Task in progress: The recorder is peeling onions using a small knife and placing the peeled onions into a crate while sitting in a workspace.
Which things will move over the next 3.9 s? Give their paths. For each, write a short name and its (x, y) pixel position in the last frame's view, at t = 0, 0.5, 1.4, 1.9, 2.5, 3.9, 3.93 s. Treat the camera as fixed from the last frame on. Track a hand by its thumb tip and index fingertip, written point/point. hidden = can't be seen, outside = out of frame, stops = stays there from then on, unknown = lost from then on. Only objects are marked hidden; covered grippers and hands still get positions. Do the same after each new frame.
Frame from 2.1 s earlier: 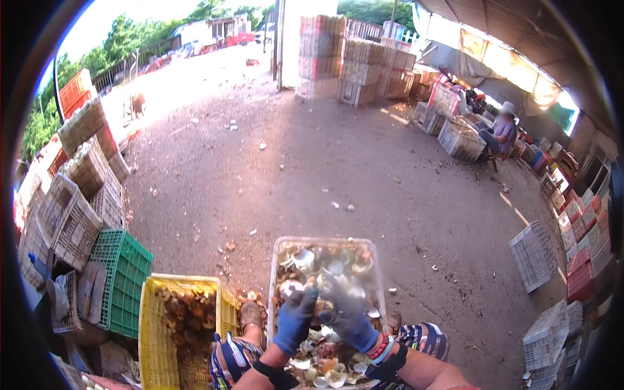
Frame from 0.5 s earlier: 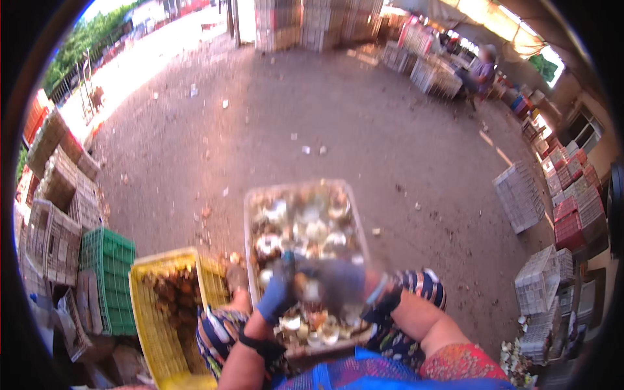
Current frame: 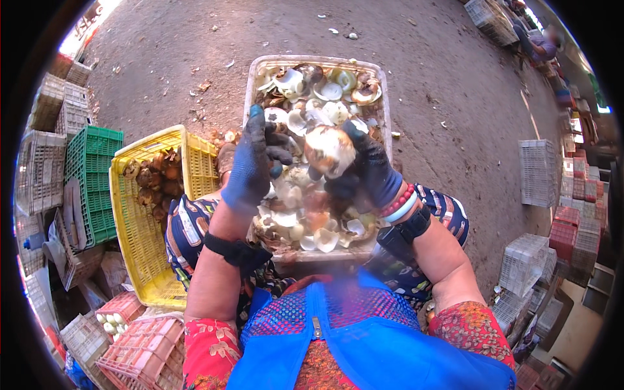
onion: (329, 150) (327, 134) (330, 136) (337, 150) (349, 142) (326, 151) (326, 150)
small curved knife: (325, 143) (351, 151) (352, 116) (364, 120) (364, 117) (354, 127) (353, 126)
left hand: (263, 110)/(283, 128) (313, 135)/(312, 132) (302, 144)/(305, 146) (307, 152)/(315, 148) (300, 158)/(296, 151) (301, 158)/(305, 163) (302, 158)/(305, 163)
right hand: (347, 123)/(314, 134) (356, 116)/(327, 126) (355, 121)/(330, 123) (347, 140)/(340, 111) (372, 129)/(339, 129) (343, 138)/(325, 130) (342, 138)/(324, 130)

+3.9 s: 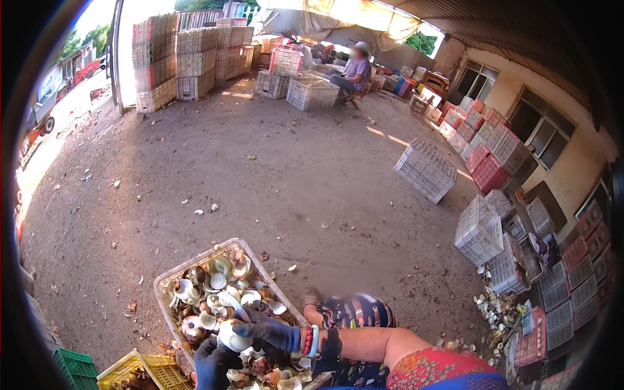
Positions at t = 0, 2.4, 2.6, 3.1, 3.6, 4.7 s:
onion: (235, 334) (239, 314) (230, 320) (227, 311) (233, 310) (227, 316)
small curved knife: (239, 309) (248, 295) (237, 304) (237, 290) (235, 290) (231, 288)
left hand: (224, 347)/(230, 349) (245, 328)/(239, 318) (235, 331)/(237, 330) (229, 327)/(230, 327) (221, 329)/(219, 330) (225, 316)/(212, 306)
right hand: (234, 325)/(225, 321) (247, 316)/(241, 321) (235, 321)/(225, 315) (234, 314)/(226, 306) (243, 302)/(230, 307) (235, 305)/(226, 301)

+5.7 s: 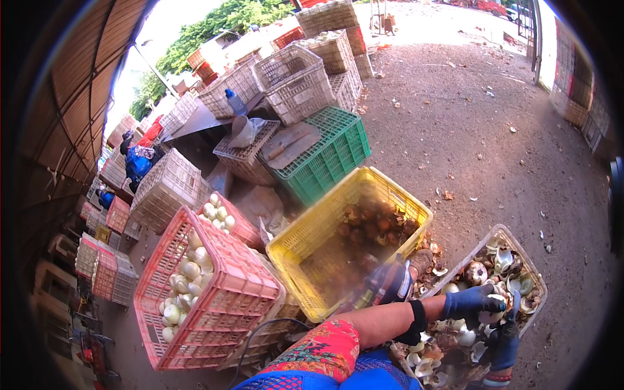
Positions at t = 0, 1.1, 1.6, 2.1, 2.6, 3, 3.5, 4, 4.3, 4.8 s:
onion: (494, 305) (499, 300) (496, 291) (487, 283) (483, 306) (481, 312) (481, 311) (488, 300) (483, 308) (483, 312)
small curved knife: (514, 307) (521, 322) (495, 320) (520, 310) (486, 318) (481, 314) (494, 319) (491, 330) (483, 321) (490, 310)
left hand: (504, 305)/(504, 304) (505, 305)/(507, 297) (504, 294)/(506, 285) (488, 296)/(493, 278) (468, 328)/(478, 320) (482, 326)/(487, 309) (484, 324)/(489, 307) (485, 320)/(495, 289) (483, 323)/(488, 305) (487, 316)/(487, 310)
right hand: (510, 315)/(500, 314) (511, 321)/(505, 323) (492, 323)/(488, 319) (501, 319)/(499, 311) (486, 328)/(495, 316) (481, 326)/(490, 316) (490, 323)/(494, 316) (487, 326)/(494, 320) (484, 328)/(492, 319) (479, 319)/(491, 309)

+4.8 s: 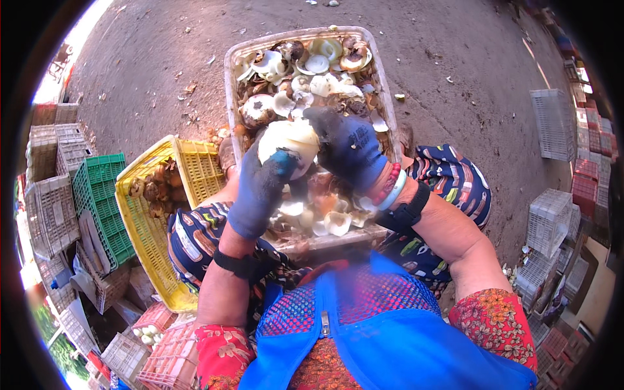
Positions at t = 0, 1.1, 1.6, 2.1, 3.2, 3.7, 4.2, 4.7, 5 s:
onion: (287, 147) (302, 140) (295, 146) (263, 146) (286, 140) (281, 148) (273, 139) (284, 138) (294, 141)
small curved knife: (306, 121) (312, 127) (298, 141) (343, 93) (337, 88) (352, 88) (377, 72) (341, 83) (326, 92)
left hand: (288, 151)/(295, 133) (301, 162)/(299, 120) (315, 159)/(299, 125) (281, 150)/(266, 121) (264, 136)/(284, 121) (295, 163)/(278, 137) (300, 152)/(274, 135) (306, 146)/(266, 108) (315, 159)/(274, 109)
right hand: (309, 142)/(306, 120) (328, 148)/(318, 126) (306, 154)/(315, 132) (313, 131)/(315, 129) (321, 129)/(315, 136) (343, 118)/(336, 132) (375, 102)/(362, 113) (333, 116)/(341, 105) (318, 134)/(319, 123)

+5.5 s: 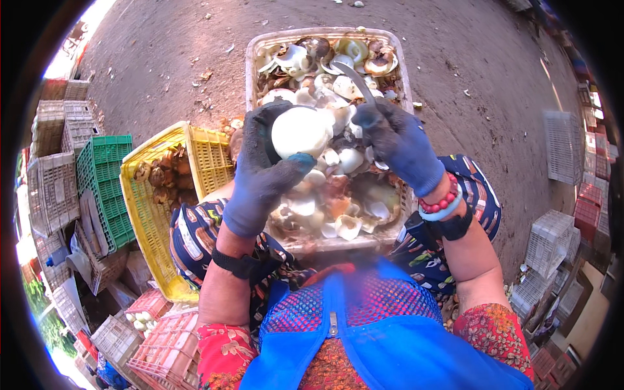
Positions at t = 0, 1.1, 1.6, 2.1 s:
onion: (300, 135) (312, 154) (305, 145) (308, 142)
small curved knife: (362, 87) (341, 162) (346, 144) (340, 155)
left hand: (313, 159)/(293, 106) (318, 178)/(322, 123) (315, 165)/(309, 116) (318, 163)/(311, 115)
right hand: (363, 121)/(358, 124) (372, 169)/(363, 205) (360, 165)/(353, 178) (350, 174)/(328, 170)

